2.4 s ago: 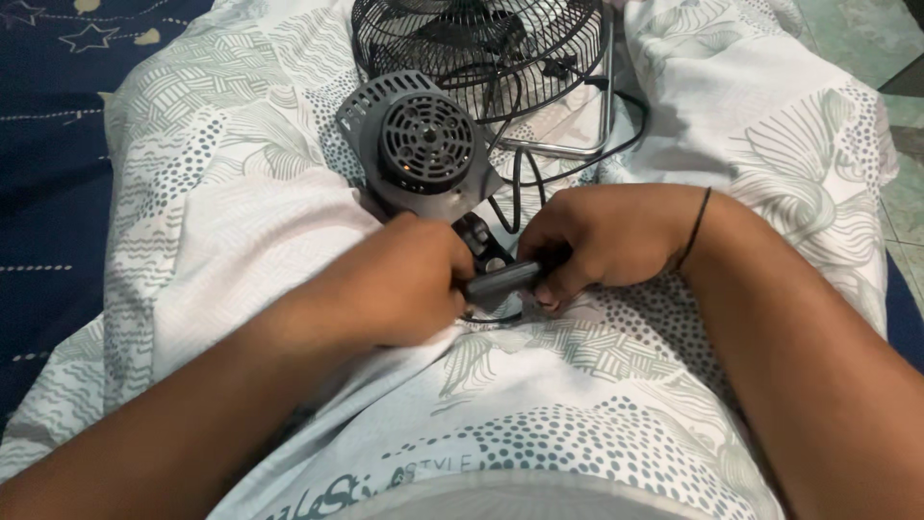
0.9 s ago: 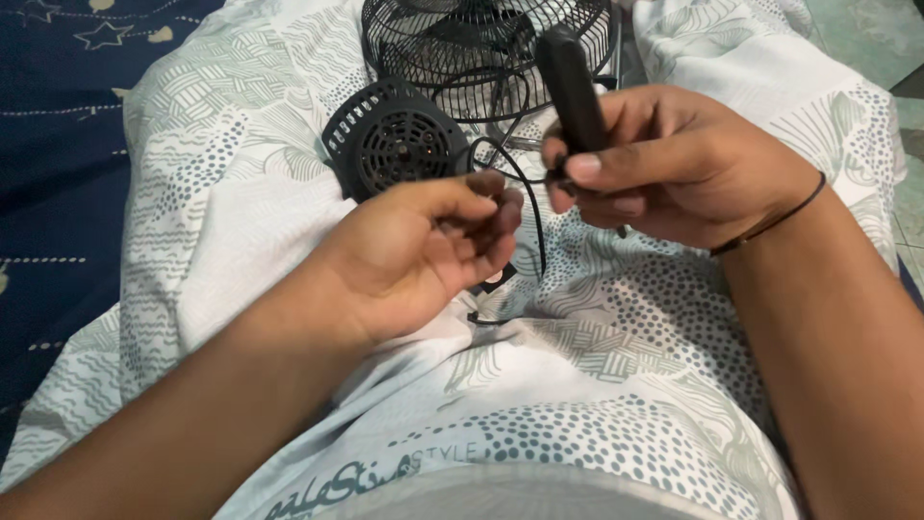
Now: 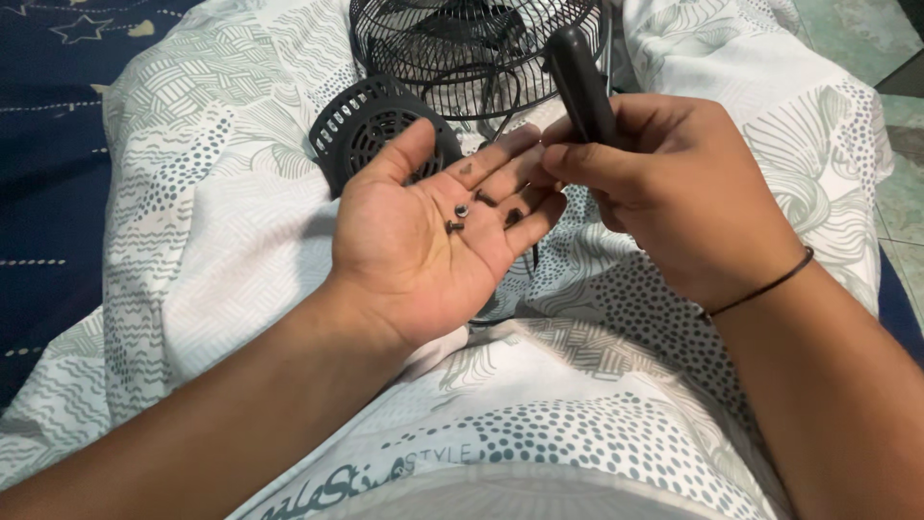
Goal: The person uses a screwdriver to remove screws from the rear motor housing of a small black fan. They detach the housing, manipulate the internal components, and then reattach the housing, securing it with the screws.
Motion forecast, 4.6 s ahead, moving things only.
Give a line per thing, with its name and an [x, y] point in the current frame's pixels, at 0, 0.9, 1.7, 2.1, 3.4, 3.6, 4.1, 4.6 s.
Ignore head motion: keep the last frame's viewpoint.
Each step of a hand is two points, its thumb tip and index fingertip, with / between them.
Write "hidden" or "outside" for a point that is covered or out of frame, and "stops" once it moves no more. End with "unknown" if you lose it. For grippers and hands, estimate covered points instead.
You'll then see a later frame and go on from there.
black-handled screwdriver: [595, 123] [554, 157] [561, 153] [608, 126] [645, 124] [625, 126] [600, 145] [602, 138]
single small black screw: hidden hidden hidden hidden [571, 145] [554, 144] [542, 147] [538, 144]
left hand: [428, 128]/[538, 134] [378, 92]/[533, 132] [371, 94]/[537, 135] [363, 98]/[527, 129] [537, 198]/[565, 242] [555, 238]/[553, 264] [531, 263]/[565, 244] [321, 216]/[342, 118]
right hand: [559, 156]/[550, 144] [514, 191]/[508, 164] [507, 190]/[500, 156] [566, 149]/[557, 140] [602, 135]/[607, 117] [578, 138]/[585, 125] [561, 134]/[568, 147] [556, 141]/[570, 140]

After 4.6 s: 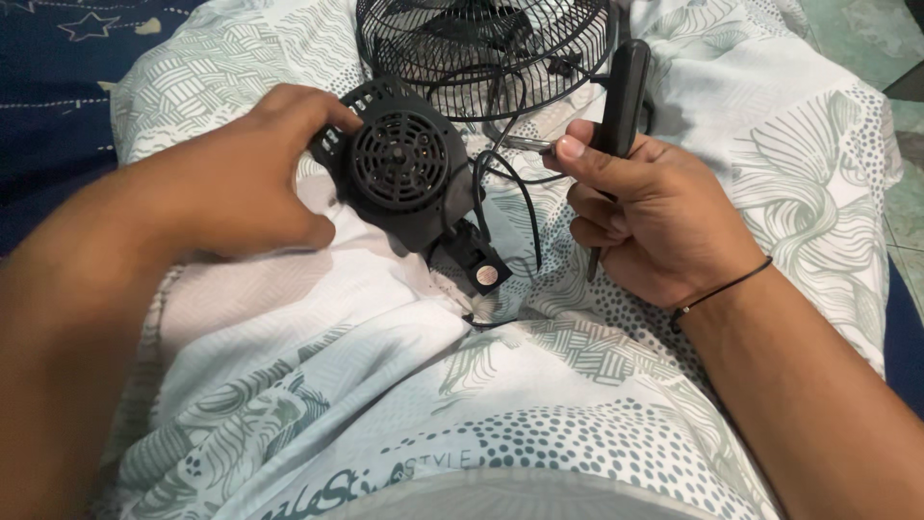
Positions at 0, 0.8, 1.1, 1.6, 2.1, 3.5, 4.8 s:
black-handled screwdriver: [615, 144] [539, 119] [524, 123] [522, 122] [544, 120] [589, 130] [602, 130]
black vented fan motor housing: [399, 159] [449, 136] [449, 136] [450, 136] [449, 136] [448, 154] [450, 141]
left hand: [327, 217]/[350, 117] [468, 189]/[414, 103] [471, 183]/[416, 102] [471, 181]/[416, 100] [473, 178]/[415, 88] [459, 161]/[458, 148] [455, 153]/[455, 147]
right hand: [568, 146]/[583, 145] [488, 140]/[506, 132] [477, 145]/[503, 137] [475, 148]/[507, 137] [481, 147]/[510, 139] [612, 58]/[576, 89] [619, 74]/[604, 91]

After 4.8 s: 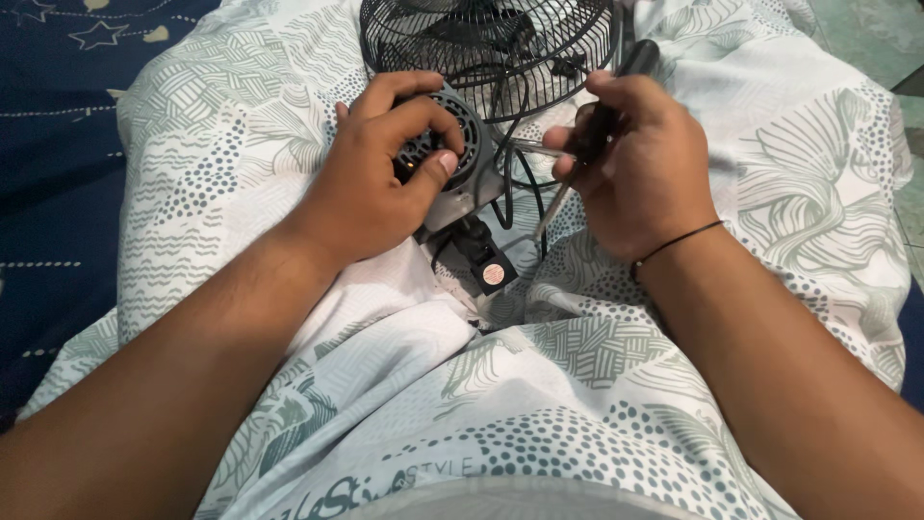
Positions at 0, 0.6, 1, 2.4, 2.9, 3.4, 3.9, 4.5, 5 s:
black-handled screwdriver: [593, 133] [552, 66] [545, 80] [579, 87] [590, 80] [560, 91] [565, 92] [552, 79] [596, 76]
black vented fan motor housing: [442, 147] [430, 154] [428, 152] [474, 139] [467, 139] [468, 143] [470, 150] [453, 144] [474, 193]
left hand: [447, 159]/[448, 153] [442, 163]/[448, 139] [441, 164]/[447, 139] [497, 171]/[495, 91] [494, 193]/[470, 64] [501, 183]/[476, 71] [492, 195]/[487, 117] [482, 211]/[402, 64] [499, 273]/[427, 92]
right hand: [609, 77]/[595, 94] [542, 91]/outside [530, 95]/[625, 11] [615, 80]/[627, 22] [658, 35]/[665, 18] [592, 45]/[621, 38] [611, 66]/[615, 36] [588, 47]/outside [602, 79]/outside

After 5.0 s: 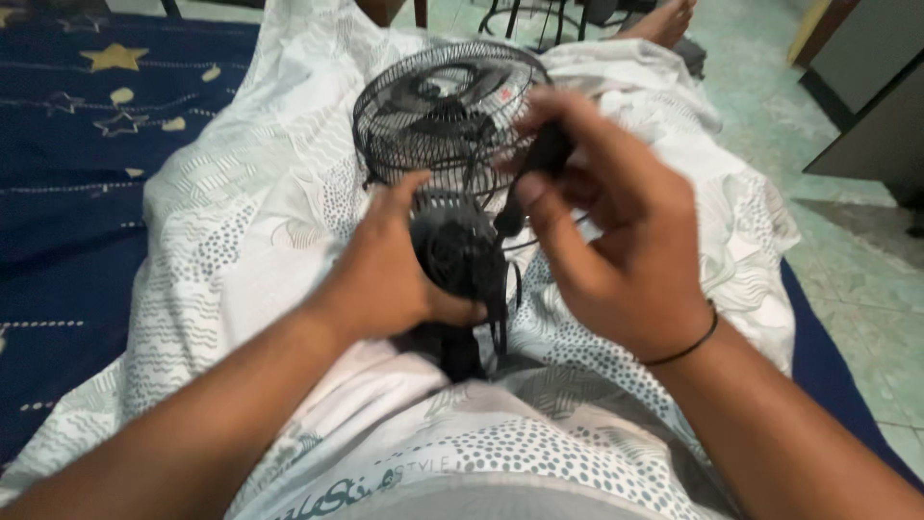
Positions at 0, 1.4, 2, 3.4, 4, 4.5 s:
black-handled screwdriver: [525, 188] [573, 235] [567, 253] [572, 244] [562, 237] [569, 230]
black vented fan motor housing: [455, 253] [473, 258] stops
left hand: [475, 318]/[417, 176] [486, 324]/[431, 187] [498, 313]/[432, 183] [496, 307]/[435, 188] [488, 301]/[434, 189] [484, 300]/[433, 188]
right hand: [530, 189]/[540, 112] [582, 217]/[627, 158] [579, 251]/[605, 189] [591, 263]/[604, 147] [583, 214]/[585, 140] [596, 232]/[582, 126]

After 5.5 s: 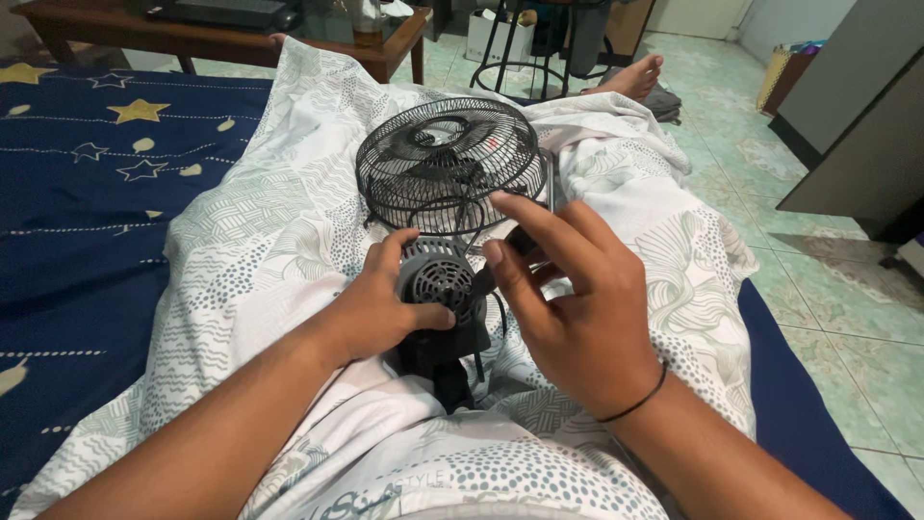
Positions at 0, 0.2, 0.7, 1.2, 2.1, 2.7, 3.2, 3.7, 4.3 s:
black-handled screwdriver: [488, 277] [482, 269] [501, 254] [485, 272] [496, 286] [490, 291] [507, 278] [482, 288] [517, 276]
left hand: [449, 323]/[411, 230] [446, 318]/[410, 230] [449, 314]/[412, 224] [447, 320]/[409, 233] [448, 330]/[412, 231] [447, 326]/[412, 231] [447, 353]/[416, 231] [456, 349]/[444, 260] [461, 348]/[447, 263]
right hand: [492, 254]/[496, 190] [495, 259]/[492, 191] [519, 260]/[517, 183] [503, 254]/[521, 202] [501, 263]/[508, 212] [486, 292]/[491, 223] [488, 276]/[496, 215] [494, 281]/[495, 225] [492, 269]/[521, 205]

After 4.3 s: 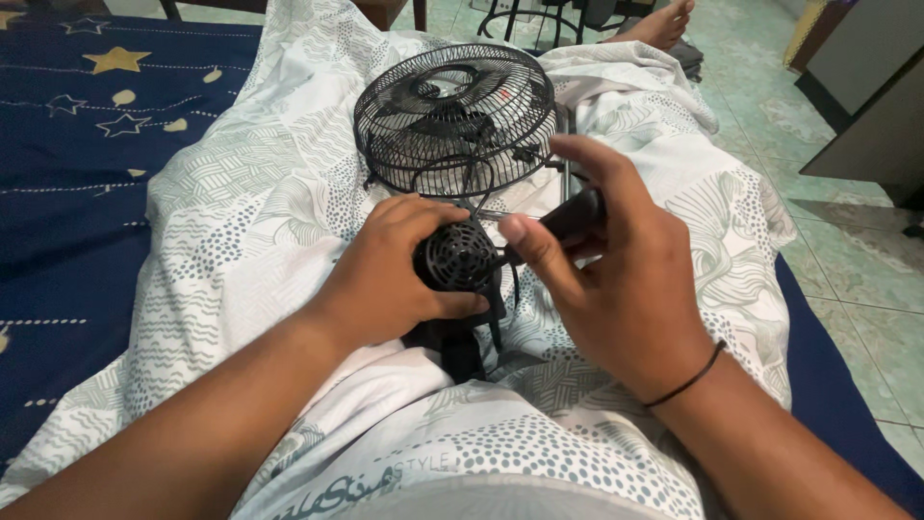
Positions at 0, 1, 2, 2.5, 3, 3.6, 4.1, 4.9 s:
left hand: [476, 312]/[460, 220] [471, 317]/[461, 216] [471, 315]/[461, 219] [471, 316]/[461, 218] [475, 322]/[444, 193] [471, 321]/[443, 207] stops
right hand: [516, 225]/[551, 152] [531, 220]/[551, 141] [535, 223]/[565, 197] [533, 222]/[552, 174] [523, 221]/[534, 169] [510, 230]/[525, 152] [528, 227]/[554, 169] [506, 229]/[534, 178]

